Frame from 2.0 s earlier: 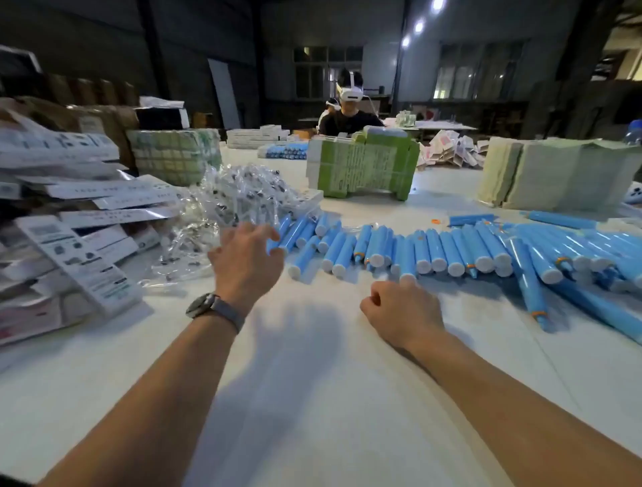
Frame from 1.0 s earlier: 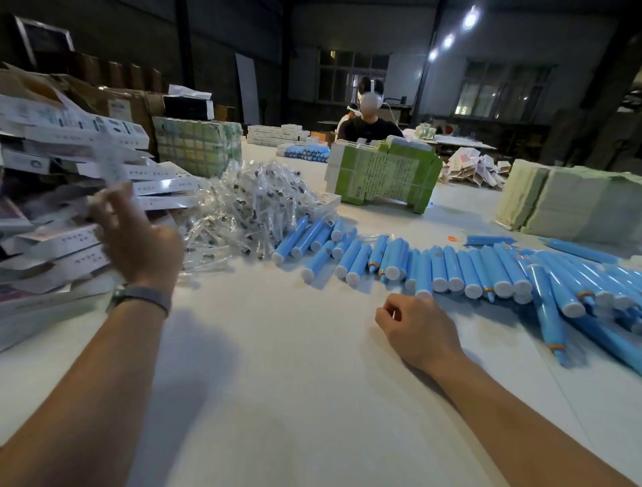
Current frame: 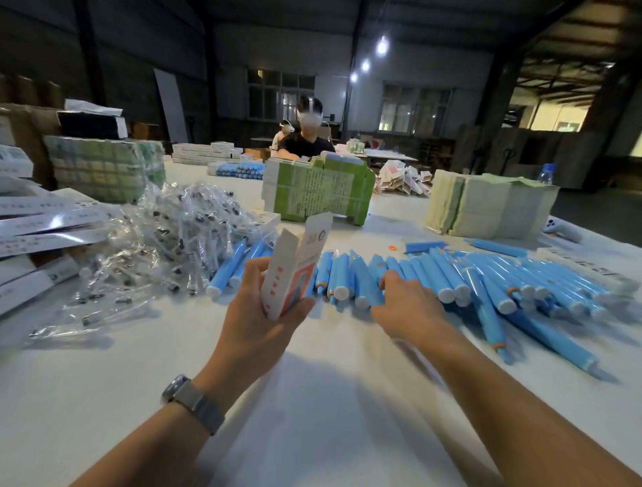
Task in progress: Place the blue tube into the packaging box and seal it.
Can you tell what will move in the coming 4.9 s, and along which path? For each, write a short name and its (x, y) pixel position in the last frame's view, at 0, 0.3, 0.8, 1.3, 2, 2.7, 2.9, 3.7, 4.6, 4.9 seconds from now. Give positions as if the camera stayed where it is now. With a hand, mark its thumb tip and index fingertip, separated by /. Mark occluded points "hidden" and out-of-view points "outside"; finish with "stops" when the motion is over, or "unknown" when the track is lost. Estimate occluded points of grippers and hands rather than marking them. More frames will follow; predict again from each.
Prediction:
white and pink toothbrush box: (294, 271) (281, 265) (268, 266) (233, 267) (144, 256) (56, 232) (105, 240) (151, 260) (177, 323) (176, 332)
blue tube (toothbrush handle): (394, 271) (390, 248) (319, 153) (295, 166) (172, 201) hidden hidden hidden hidden hidden
left hand: (311, 299)/(289, 269) (312, 296)/(284, 257) (296, 288)/(263, 272) (264, 299)/(231, 260) (204, 272)/(147, 251) (138, 247)/(68, 227) (172, 269)/(113, 229) (232, 278)/(173, 239) (244, 281)/(231, 235) (250, 285)/(218, 238)
right hand: (370, 302)/(384, 285) (368, 269)/(370, 262) (284, 190)/(314, 147) (268, 181)/(311, 111) (174, 207)/(170, 185) (145, 278)/(147, 283) (209, 192)/(193, 190) (178, 215)/(201, 226) (256, 243)/(258, 179) (239, 239)/(244, 227)

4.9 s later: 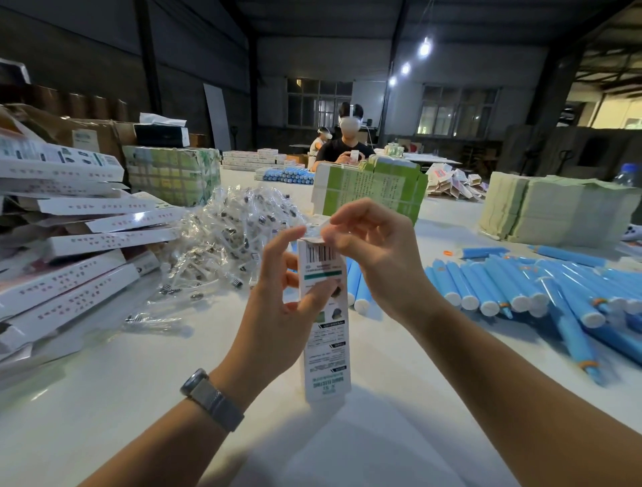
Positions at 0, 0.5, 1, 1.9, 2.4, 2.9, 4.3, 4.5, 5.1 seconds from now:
white and pink toothbrush box: (325, 316) (332, 317) (338, 323) (416, 291) outside outside hidden hidden hidden
white and pink toothbrush box: hidden hidden hidden hidden hidden hidden (283, 288) (326, 289) (339, 283)
left hand: (330, 282)/(307, 235) (342, 295)/(318, 230) (339, 295)/(326, 242) (346, 293)/(339, 253) unknown
right hand: (323, 236)/(330, 225) (322, 240)/(322, 231) (331, 238)/(329, 244) (360, 316)/(385, 238) outside (423, 315)/(413, 309) (309, 317)/(285, 247) (318, 308)/(317, 246) (379, 283)/(366, 250)

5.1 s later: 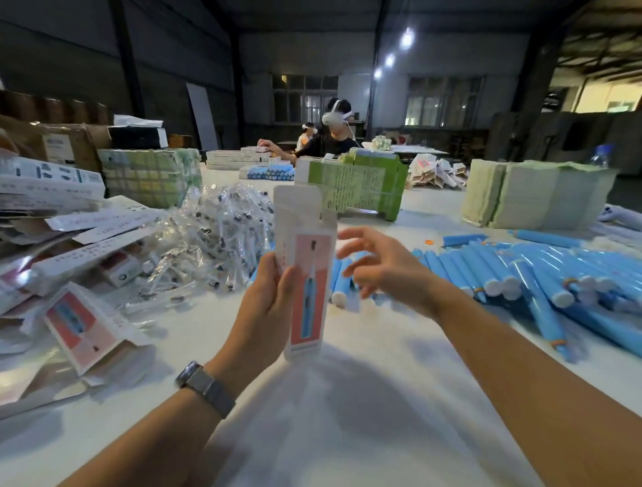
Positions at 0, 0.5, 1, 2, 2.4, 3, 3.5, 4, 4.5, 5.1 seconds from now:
white and pink toothbrush box: (306, 276) (301, 279) (303, 277) (236, 265) (182, 237) (278, 259) (324, 269) (318, 286) (404, 320) (451, 339)
blue tube (toothbrush handle): hidden (382, 274) (377, 138) hidden hidden hidden hidden hidden hidden hidden
brush head in clear wrapper: hidden hidden hidden hidden hidden (338, 171) (348, 229) hidden hidden hidden
left hand: (297, 266)/(300, 272) (288, 267)/(305, 256) (295, 266)/(312, 261) (248, 242)/(233, 244) (203, 237)/(178, 237) (283, 261)/(267, 244) (329, 292)/(302, 266) (329, 274)/(300, 229) (394, 273)/(376, 247) (432, 293)/(416, 245)
right hand: (350, 274)/(335, 242) (379, 289)/(389, 264) (363, 148)/(377, 118) (283, 199)/(275, 190) (237, 271)/(236, 267) (351, 148)/(345, 139) (346, 208)/(358, 183) (337, 239)/(326, 225) (398, 257)/(401, 222) (433, 272)/(470, 193)

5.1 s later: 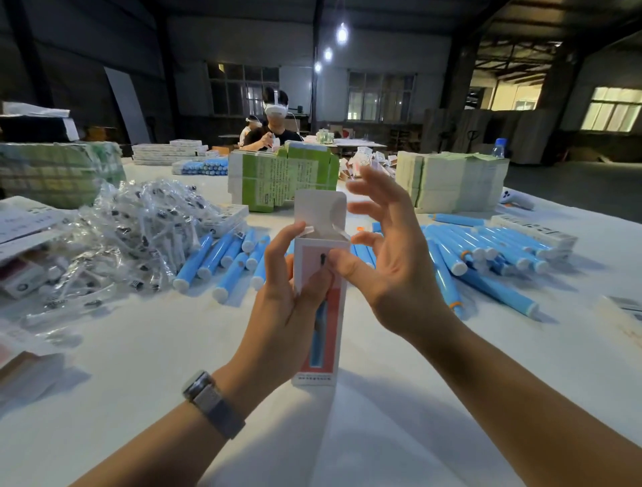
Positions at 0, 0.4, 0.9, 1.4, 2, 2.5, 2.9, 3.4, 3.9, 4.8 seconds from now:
white and pink toothbrush box: (320, 301) (323, 313) (321, 314) (325, 313) (321, 319) (321, 322) (330, 315) (499, 339) outside hidden
white and pink toothbrush box: (20, 362) (20, 362) (20, 362) (20, 362) (20, 362) (20, 362) hidden hidden hidden outside
left hand: (328, 269)/(310, 227) (319, 271)/(302, 232) (318, 279)/(308, 232) (327, 285)/(313, 226) (324, 279)/(323, 245) (312, 281)/(309, 257) (300, 286)/(303, 245) (299, 314)/(322, 261) (311, 317)/(339, 291) (38, 334)/(44, 301)
right hand: (331, 251)/(354, 179) (327, 241)/(324, 234) (326, 233)/(318, 232) (340, 236)/(334, 238) (348, 240)/(338, 240) (329, 243)/(325, 250) (303, 282)/(319, 220) (434, 286)/(445, 274) (604, 308)/(594, 288) (182, 271)/(168, 270)

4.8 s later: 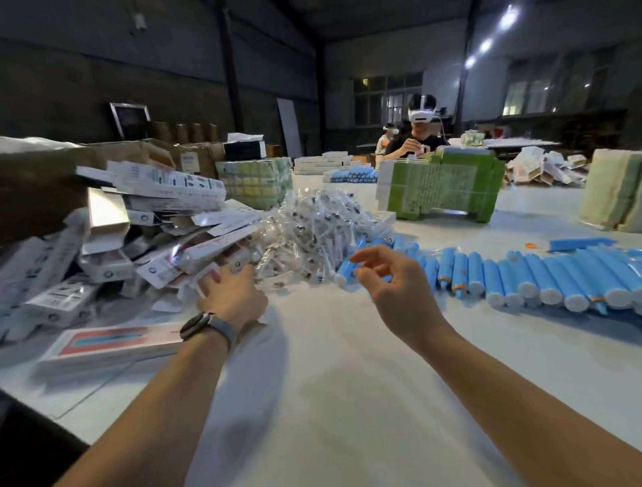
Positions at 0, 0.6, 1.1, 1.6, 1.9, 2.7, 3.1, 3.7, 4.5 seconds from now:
white and pink toothbrush box: (213, 281) (429, 241) (430, 276) (434, 285) (426, 279) (419, 271) (327, 225) (299, 222) (404, 246)
blue tube (toothbrush handle): hidden hidden hidden (529, 273) (528, 226) (444, 210) hidden hidden hidden
brush head in clear wrapper: hidden hidden hidden hidden hidden hidden hidden (348, 235) (440, 205)
left hand: (250, 300)/(252, 277) (396, 209)/(431, 248) (433, 287)/(432, 274) (443, 306)/(433, 289) (437, 286)/(434, 271) (431, 280)/(417, 271) (344, 238)/(323, 244) (318, 229)/(294, 236) (414, 277)/(399, 269)
right hand: (357, 269)/(350, 266) (425, 235)/(413, 227) (502, 283)/(506, 273) (522, 297)/(535, 280) (509, 241)/(525, 229) (439, 210)/(446, 170) (391, 263)/(385, 254) (320, 259)/(329, 273) (429, 217)/(431, 180)

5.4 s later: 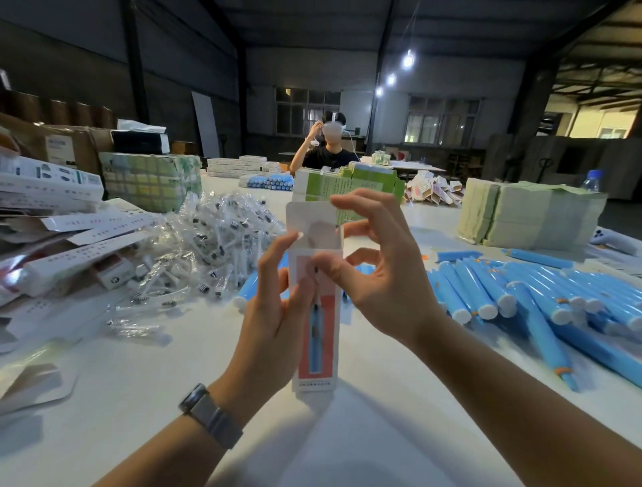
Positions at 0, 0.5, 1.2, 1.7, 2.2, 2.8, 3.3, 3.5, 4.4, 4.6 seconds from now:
white and pink toothbrush box: (315, 301) (315, 310) (327, 326) (335, 329) (338, 335) (329, 343) (363, 329) (424, 349) outside hidden
left hand: (308, 276)/(302, 236) (307, 279)/(307, 245) (313, 278)/(309, 243) (321, 282)/(315, 242) (332, 289)/(322, 234) (321, 290)/(321, 255) (326, 309)/(314, 233) (349, 334)/(339, 256) (341, 330)/(362, 327) (292, 310)/(314, 317)
right hand: (316, 250)/(331, 199) (327, 254)/(327, 234) (330, 254)/(339, 198) (329, 255)/(318, 226) (337, 246)/(334, 244) (337, 258)/(326, 253) (324, 269)/(334, 241) (346, 286)/(355, 255) (414, 295)/(407, 292) (285, 272)/(275, 267)

